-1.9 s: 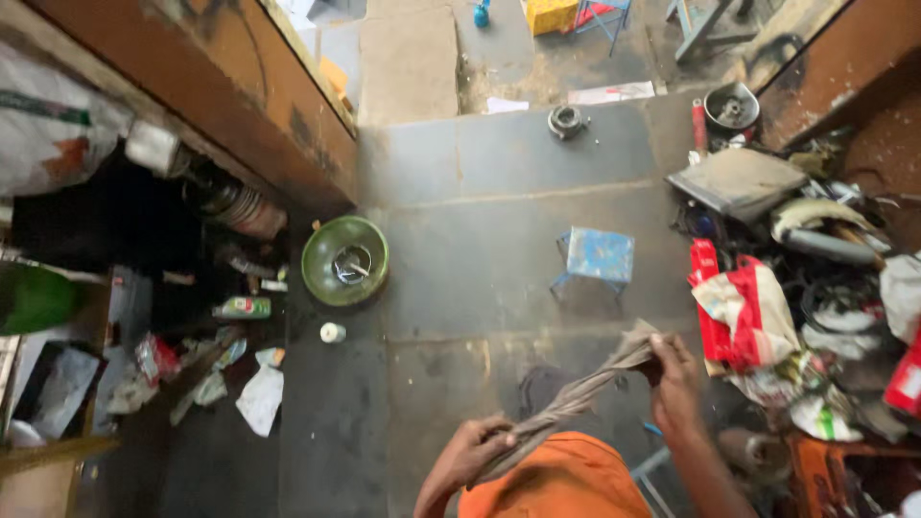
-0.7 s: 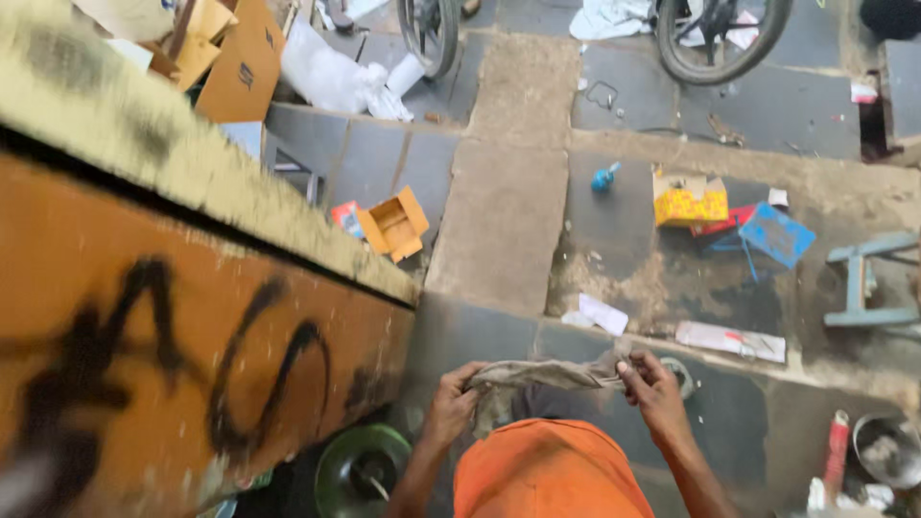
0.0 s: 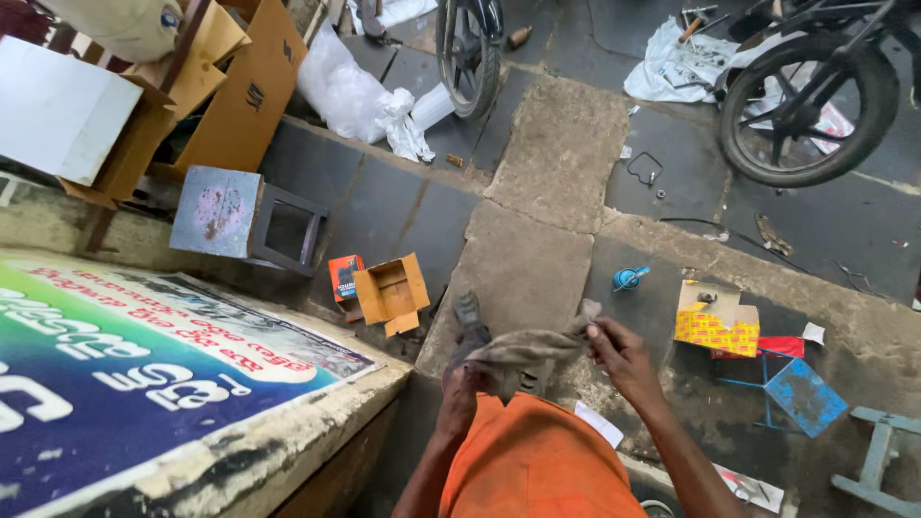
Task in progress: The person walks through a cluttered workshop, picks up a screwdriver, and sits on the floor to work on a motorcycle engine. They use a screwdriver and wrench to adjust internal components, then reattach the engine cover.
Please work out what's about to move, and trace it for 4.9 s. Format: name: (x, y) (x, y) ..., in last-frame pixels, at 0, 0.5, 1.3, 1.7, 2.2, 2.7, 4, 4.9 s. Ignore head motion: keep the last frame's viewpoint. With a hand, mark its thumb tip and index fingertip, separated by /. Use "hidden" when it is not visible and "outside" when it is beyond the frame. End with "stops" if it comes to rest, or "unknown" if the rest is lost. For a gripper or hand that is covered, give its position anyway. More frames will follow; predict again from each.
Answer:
grey cloth rag: (527, 353) (440, 209) outside outside outside outside hidden outside
left hand: (474, 365)/(491, 374) (451, 219)/(440, 221) outside outside outside outside outside outside
right hand: (590, 333)/(584, 334) (452, 217)/(444, 215) outside outside outside outside outside outside

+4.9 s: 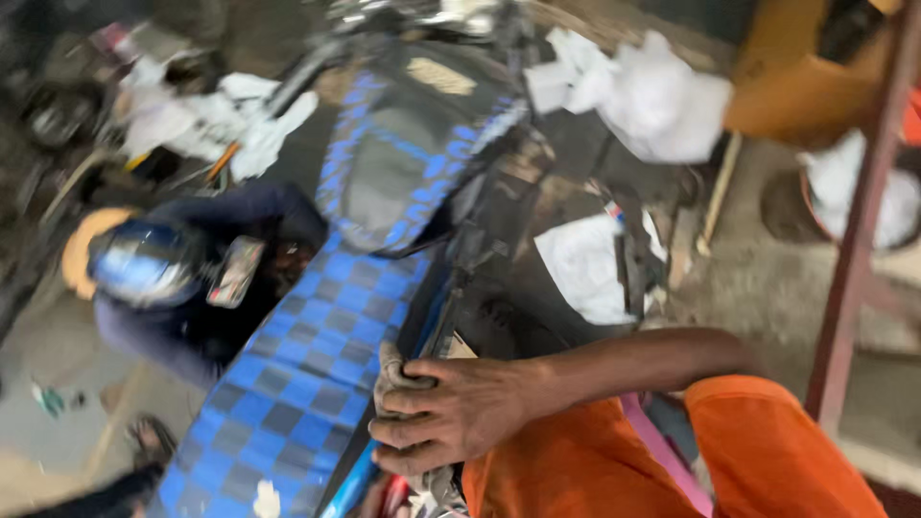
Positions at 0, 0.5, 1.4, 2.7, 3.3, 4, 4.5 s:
grey cloth rag: (393, 383) (612, 394) outside outside outside hidden hidden
left hand: (405, 457)/(390, 437) (624, 370)/(611, 374) (657, 78)/(659, 85) outside outside (385, 2)/(399, 16) (354, 69)/(368, 83)
right hand: (409, 455)/(383, 448) (652, 382)/(649, 361) outside outside outside outside outside

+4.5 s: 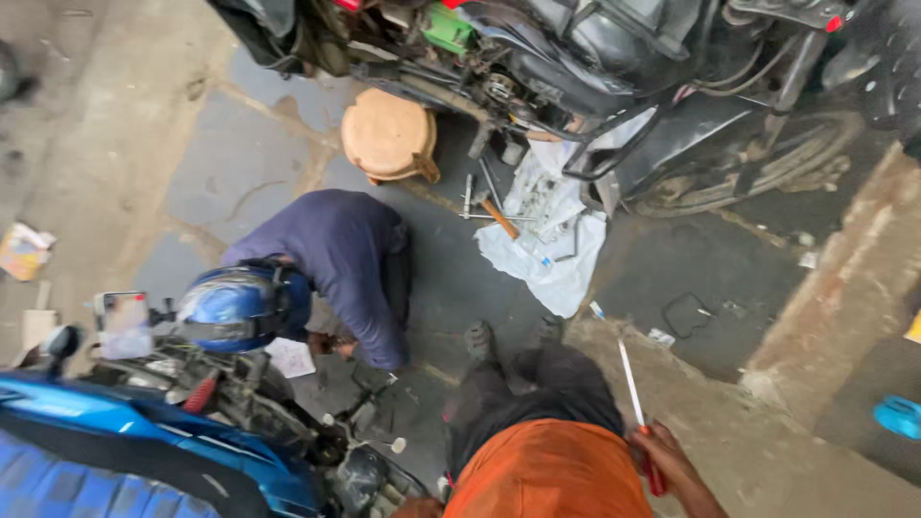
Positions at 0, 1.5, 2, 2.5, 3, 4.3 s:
red-handled screwdriver: (640, 417) (522, 254) (511, 260) stops
left hand: outside (529, 219)/(530, 216) (524, 222)/(520, 219) (524, 220)/(522, 217) (525, 219)/(523, 215) (516, 115)/(517, 117)
right hand: (631, 430)/(630, 428) (518, 237)/(531, 233) (558, 239)/(580, 225) (559, 238)/(583, 226) (558, 232)/(572, 218) (528, 115)/(527, 118)

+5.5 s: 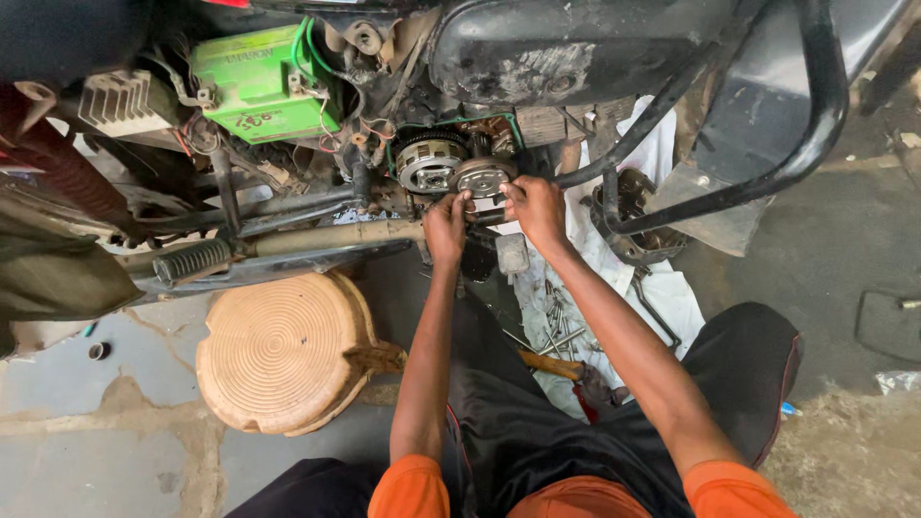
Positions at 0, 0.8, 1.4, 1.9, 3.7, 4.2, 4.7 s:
right hand: (497, 182)/(503, 191) (501, 182)/(515, 164) (508, 176)/(517, 168) (508, 171)/(516, 160) unknown

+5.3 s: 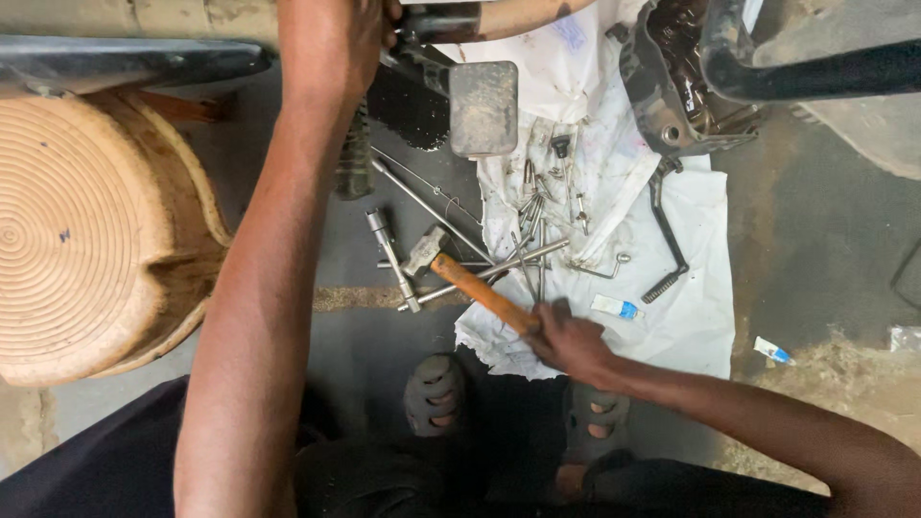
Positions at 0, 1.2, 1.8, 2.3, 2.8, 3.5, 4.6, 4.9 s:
wooden-handled hammer: (475, 289) (388, 325) stops
steel T-handle socket wrench: (433, 213) hidden (640, 209) (638, 128) (818, 49) outside outside outside
right hand: (527, 339)/(540, 323) (447, 236)/(443, 228) (636, 184)/(625, 170) (616, 121)/(630, 118) (719, 48)/(721, 7) outside outside outside

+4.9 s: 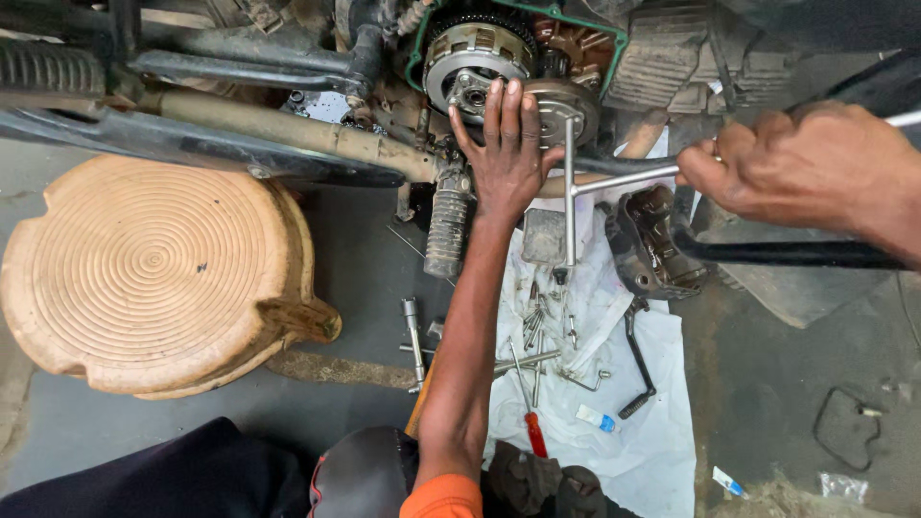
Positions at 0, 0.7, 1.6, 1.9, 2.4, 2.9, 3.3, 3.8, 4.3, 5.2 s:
steel T-handle socket wrench: (755, 154) (747, 173) (707, 156) (734, 151) (775, 177) (715, 237) (739, 180) (676, 426) (680, 408) (645, 412)
left hand: (575, 147)/(530, 91) (542, 144)/(492, 97) (537, 144)/(494, 99) (536, 145)/(491, 98) (536, 140)/(489, 94) (536, 133)/(486, 85) (534, 131)/(484, 85) (530, 140)/(477, 98) (520, 141)/(464, 104) (523, 141)/(469, 97)
right hand: (721, 180)/(737, 161) (695, 185)/(674, 176) (659, 170)/(645, 165) (665, 170)/(656, 160) (697, 193)/(687, 178) (660, 245)/(646, 228) (667, 187)/(673, 175) (625, 434)/(620, 412) (663, 430)/(648, 424) (525, 405)/(534, 394)

